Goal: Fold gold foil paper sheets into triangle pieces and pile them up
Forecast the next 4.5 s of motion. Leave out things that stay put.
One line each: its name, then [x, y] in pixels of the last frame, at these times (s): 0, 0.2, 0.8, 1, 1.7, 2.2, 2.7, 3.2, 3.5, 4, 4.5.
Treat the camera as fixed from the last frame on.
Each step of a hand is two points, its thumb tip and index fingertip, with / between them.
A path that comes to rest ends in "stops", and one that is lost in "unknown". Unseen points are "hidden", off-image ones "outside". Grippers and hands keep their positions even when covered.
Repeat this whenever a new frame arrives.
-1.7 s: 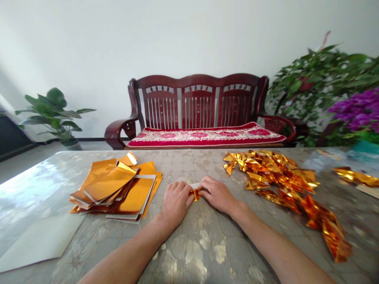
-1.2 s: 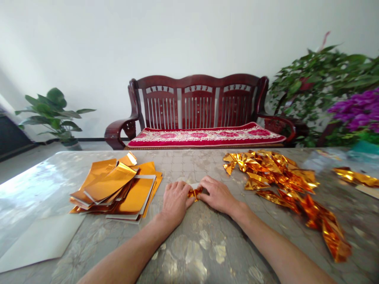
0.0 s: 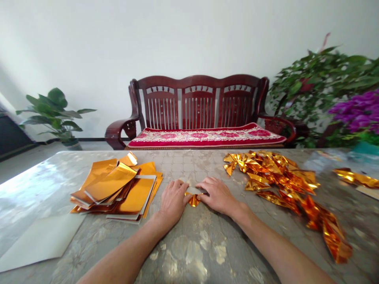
left hand: [190, 194]/[189, 187] [190, 195]/[189, 187] [190, 195]/[189, 186] [189, 194]/[188, 193] [184, 190]/[185, 192] [183, 190]/[185, 192] [182, 192]/[184, 196] [187, 195]/[185, 196] stops
right hand: [200, 195]/[197, 188] [200, 196]/[198, 190] [200, 196]/[195, 189] [199, 196]/[196, 194] [199, 193]/[199, 195] [200, 193]/[199, 194] [202, 195]/[201, 198] [205, 193]/[199, 195] [204, 191]/[200, 194] [205, 191]/[202, 194] [202, 192]/[198, 194]

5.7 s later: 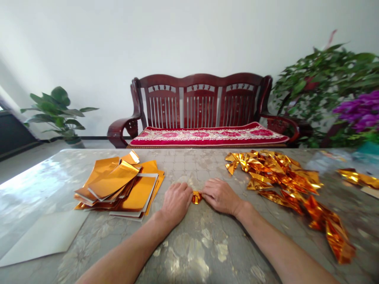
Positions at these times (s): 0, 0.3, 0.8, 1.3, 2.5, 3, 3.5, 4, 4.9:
left hand: [191, 193]/[189, 198] [190, 192]/[188, 193] [189, 192]/[185, 190] [190, 189]/[189, 189] [191, 186]/[189, 181] [192, 184]/[189, 194] [183, 176]/[189, 187] [194, 183]/[198, 184] [193, 185]/[192, 188]

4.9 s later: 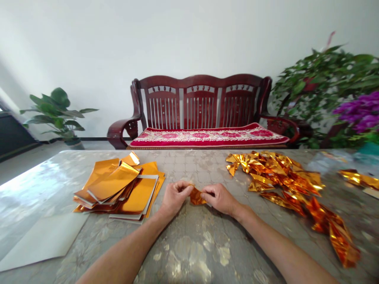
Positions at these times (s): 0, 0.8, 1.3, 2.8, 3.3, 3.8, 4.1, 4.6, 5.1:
folded gold foil paper piece: [196, 196] [196, 193] [194, 190] stops
right hand: [202, 195]/[204, 203] [201, 190]/[198, 190] [203, 188]/[200, 186] [204, 188]/[199, 184] [203, 187]/[201, 187] [205, 187]/[203, 187] [206, 187]/[204, 188] [204, 187]/[203, 188] [206, 191]/[200, 186]

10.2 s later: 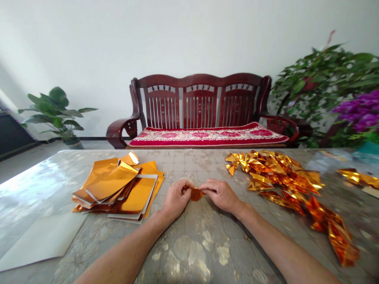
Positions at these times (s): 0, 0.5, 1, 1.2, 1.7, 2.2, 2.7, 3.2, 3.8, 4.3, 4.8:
left hand: [188, 191]/[193, 190] [190, 191]/[193, 191] [190, 191]/[197, 190] [190, 190]/[195, 189] [189, 190]/[195, 191] [189, 191]/[196, 190] [190, 191]/[196, 191] [190, 192]/[195, 192] [188, 188]/[191, 185] [184, 187]/[190, 182] [188, 187]/[193, 185]
right hand: [204, 190]/[196, 190] [203, 190]/[196, 190] [204, 189]/[196, 190] [204, 188]/[196, 189] [204, 188]/[197, 189] [204, 189]/[197, 189] [203, 191]/[198, 191] [206, 195]/[201, 192] [205, 191]/[204, 192] stops

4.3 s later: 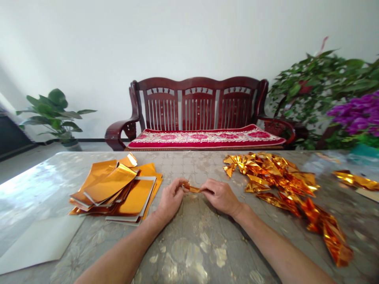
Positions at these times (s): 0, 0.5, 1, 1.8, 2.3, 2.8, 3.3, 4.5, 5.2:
folded gold foil paper piece: [193, 189] [193, 191] [194, 192] [193, 195] stops
left hand: [182, 189]/[188, 184] [186, 188]/[190, 187] [187, 191]/[191, 190] [188, 193]/[192, 196] [190, 196]/[193, 197] [191, 197]/[196, 198] [192, 199]/[195, 201] [186, 195]/[187, 199] [188, 198]/[191, 201]
right hand: [204, 190]/[200, 192] [204, 189]/[201, 191] [203, 189]/[202, 191] [206, 196]/[195, 193] [203, 198]/[195, 199] [202, 195]/[194, 197] [202, 196]/[193, 200] [199, 194]/[194, 195] [197, 196]/[195, 201]

